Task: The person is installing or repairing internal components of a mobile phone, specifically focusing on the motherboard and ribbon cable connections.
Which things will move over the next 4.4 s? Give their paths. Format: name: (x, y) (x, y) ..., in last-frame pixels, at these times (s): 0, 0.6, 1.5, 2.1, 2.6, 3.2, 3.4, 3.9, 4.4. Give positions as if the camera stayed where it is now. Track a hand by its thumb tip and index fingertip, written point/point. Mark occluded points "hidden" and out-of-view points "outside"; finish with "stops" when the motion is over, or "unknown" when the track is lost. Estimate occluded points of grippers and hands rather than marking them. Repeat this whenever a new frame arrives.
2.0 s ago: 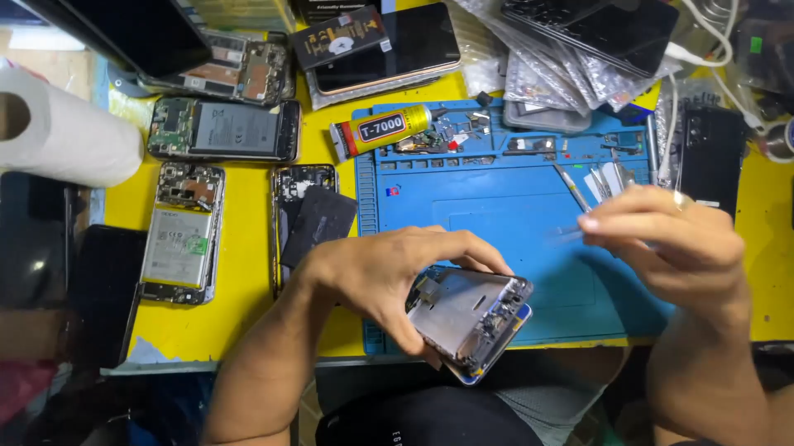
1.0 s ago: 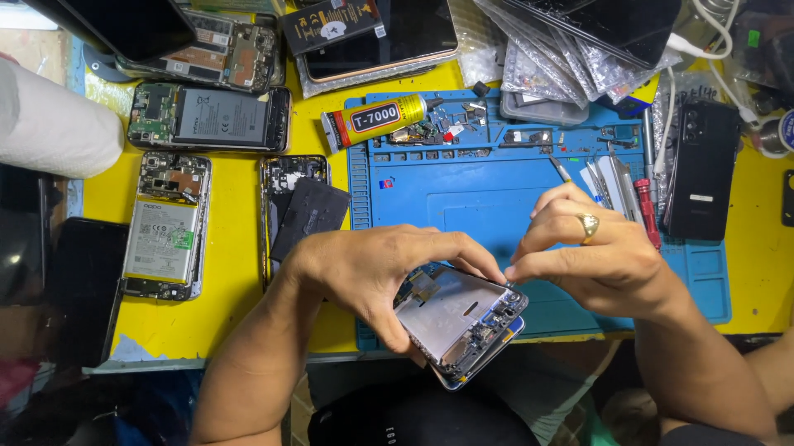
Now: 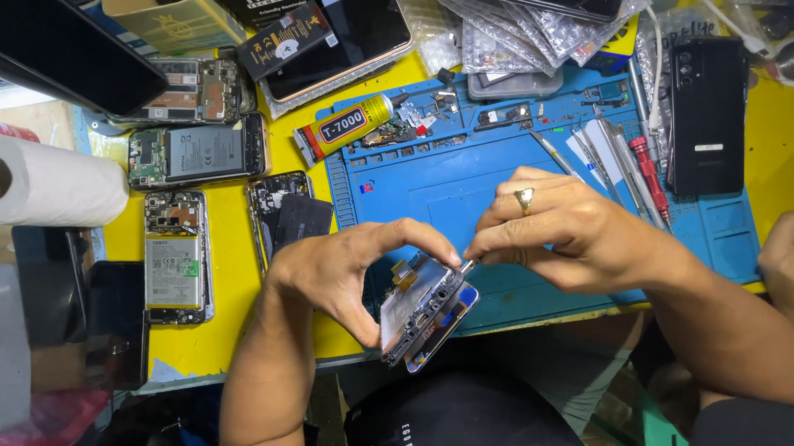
opened smartphone with blue motherboard and orange ribbon cables: (428, 310) (426, 309) (455, 241) (464, 260) (478, 265) (488, 263) (484, 265) (471, 270) (476, 273)
long pointed metal tweezers: (470, 264) (473, 254) (575, 130) stops
left hand: (387, 351)/(450, 260) (392, 344)/(452, 257) (470, 309)/(473, 184) (474, 330)/(490, 201) (457, 334)/(480, 210) (468, 321)/(477, 214) (463, 334)/(452, 224) (431, 304)/(432, 256) (425, 302)/(430, 263)
right hand: (487, 257)/(467, 257) (487, 246)/(463, 252) (463, 300)/(487, 227) (471, 306)/(496, 239) (482, 299)/(493, 243) (502, 296)/(502, 246) (498, 285)/(489, 257) (489, 290)/(460, 273) (494, 285)/(454, 278)

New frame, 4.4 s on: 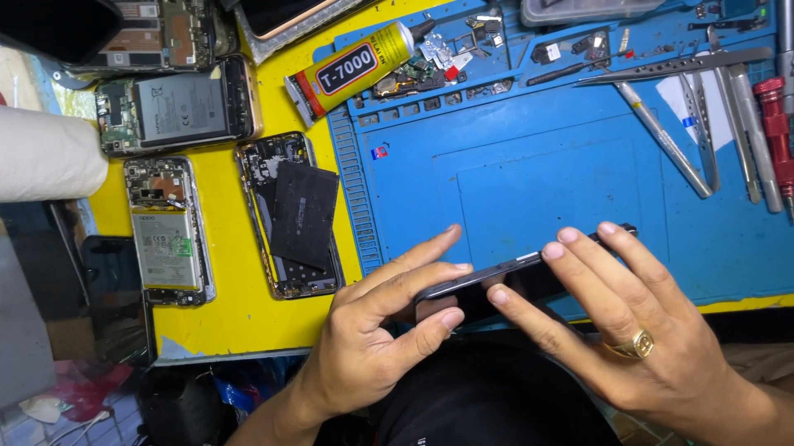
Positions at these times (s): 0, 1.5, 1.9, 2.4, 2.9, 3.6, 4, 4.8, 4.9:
opened smartphone with blue motherboard and orange ribbon cables: (526, 282) (459, 275) (455, 268) (478, 226) (496, 241) (511, 228) (523, 232) (508, 347) (507, 364)
left hand: (455, 318)/(463, 268) (380, 303)/(382, 261) (375, 297)/(374, 259) (409, 276)/(396, 230) (443, 345)/(453, 304) (478, 340)/(496, 336) (429, 350)/(428, 300) (438, 324)/(448, 322) (449, 351)/(459, 344)
right hand: (547, 296)/(495, 286) (557, 307)/(542, 237) (564, 287)/(532, 247) (453, 349)/(427, 303) (546, 322)/(524, 244) (532, 271)/(516, 214) (534, 279)/(529, 218) (537, 351)/(476, 293) (536, 353)/(472, 298)

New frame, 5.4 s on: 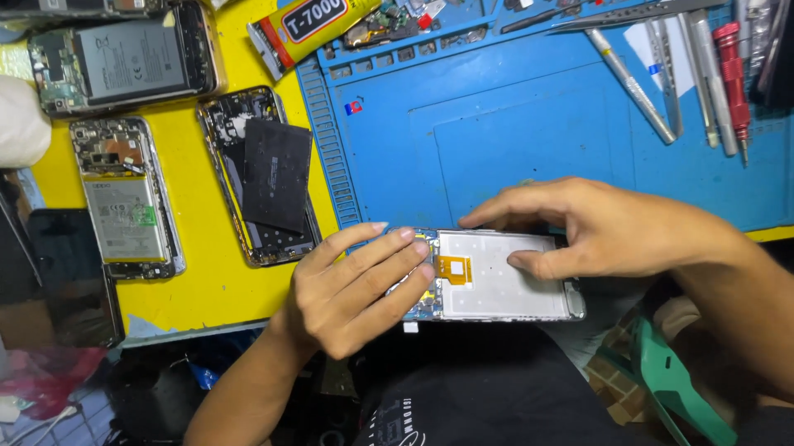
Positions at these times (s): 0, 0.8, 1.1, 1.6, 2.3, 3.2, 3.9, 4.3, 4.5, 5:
opened smartphone with blue motherboard and orange ribbon cables: (478, 275) (442, 271) (436, 263) (432, 264) (432, 260) (429, 257) stops
left hand: (422, 278)/(428, 273) (403, 266)/(411, 268) (395, 270)/(408, 267) (388, 259)/(403, 263) (391, 252)/(404, 258) (388, 250)/(398, 257) stops
right hand: (514, 264)/(464, 225) (439, 270)/(405, 255) (447, 258)/(442, 262) (443, 296)/(434, 261) (433, 276)/(414, 253) (437, 276)/(410, 255) (433, 277)/(411, 258) (437, 282)/(418, 261) (434, 284)/(415, 263) (436, 278)/(417, 257)

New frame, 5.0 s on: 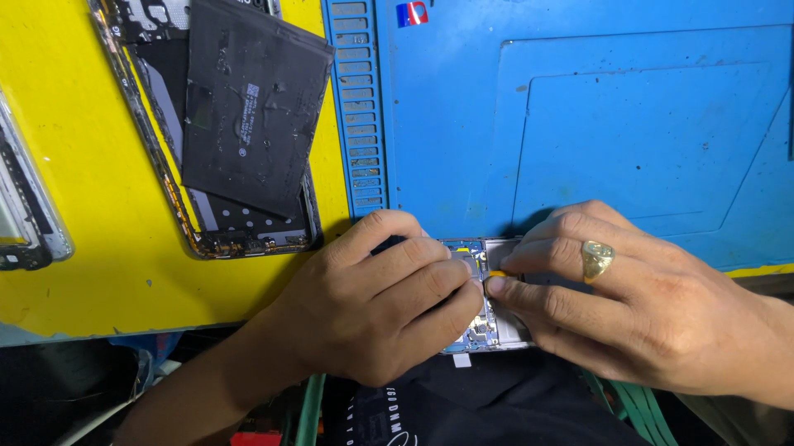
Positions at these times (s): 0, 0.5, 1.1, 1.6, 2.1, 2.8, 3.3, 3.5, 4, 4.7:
opened smartphone with blue motherboard and orange ribbon cables: (521, 294) (519, 293) (516, 288) (510, 277) (507, 271) (510, 279) (527, 289) (531, 292) stops
left hand: (469, 288)/(465, 292) (470, 287)/(468, 289) (478, 298)/(466, 288) (464, 303)/(467, 284) (465, 292)/(469, 279) (470, 292)/(466, 286) (478, 293)/(483, 289) (477, 289)/(492, 288) (490, 297)/(505, 285) (483, 272)/(479, 286)
right hand: (520, 325)/(492, 288) (514, 327)/(492, 286) (513, 319)/(502, 290) (506, 312)/(499, 286) (524, 315)/(489, 279) (536, 316)/(493, 285) (532, 327)/(510, 287) (530, 320)/(511, 287) (526, 319)/(511, 287) (527, 324)/(505, 291)

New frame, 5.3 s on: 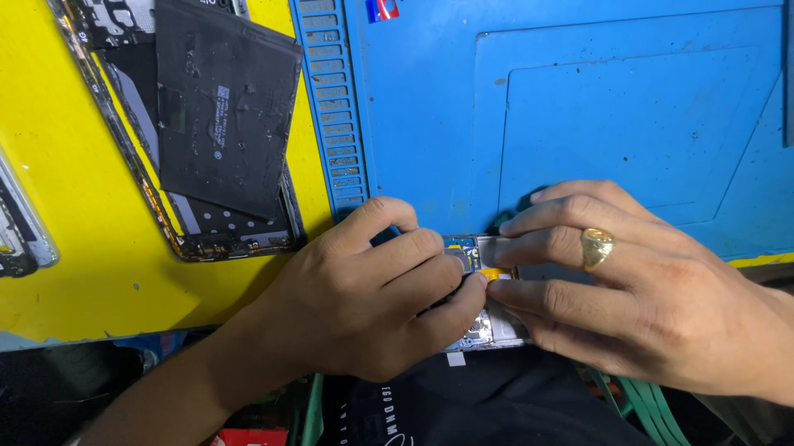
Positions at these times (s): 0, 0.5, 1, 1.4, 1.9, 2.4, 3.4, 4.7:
left hand: (463, 287)/(475, 285) (464, 268)/(470, 281) (467, 263)/(466, 280) (469, 269)/(465, 287) (476, 270)/(468, 285) (477, 260)/(472, 279) (474, 273)/(475, 287) (484, 286)/(471, 285)
right hand: (511, 330)/(495, 295) (506, 310)/(502, 288) (511, 313)/(494, 284) (514, 316)/(496, 285) (511, 318)/(496, 287) (521, 307)/(502, 285) (512, 318)/(501, 288) (513, 327)/(499, 292)

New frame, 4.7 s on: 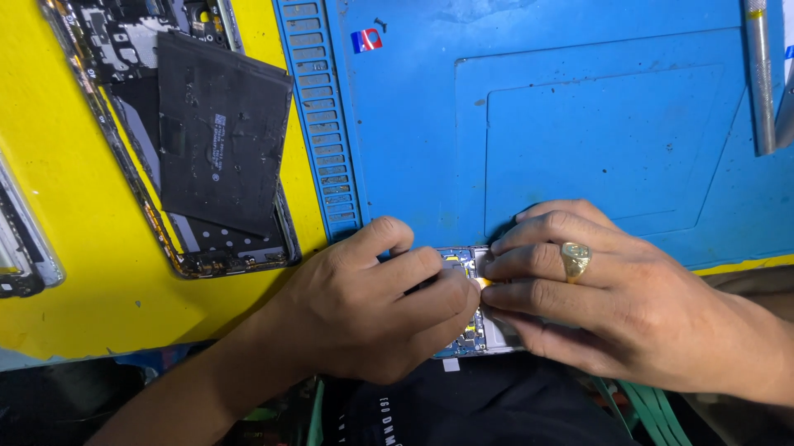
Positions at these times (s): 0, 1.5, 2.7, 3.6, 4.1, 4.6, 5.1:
opened smartphone with blue motherboard and orange ribbon cables: (509, 300) (506, 292) (627, 154) (633, 103) (635, 101) (644, 111) (648, 132)
left hand: (465, 299)/(456, 297) (466, 308)/(476, 294) unknown
right hand: (497, 337)/(483, 304) (505, 333)/(486, 301) (784, 97)/outside (585, 168)/(681, 93) (588, 164)/outside (606, 187)/outside (593, 208)/outside

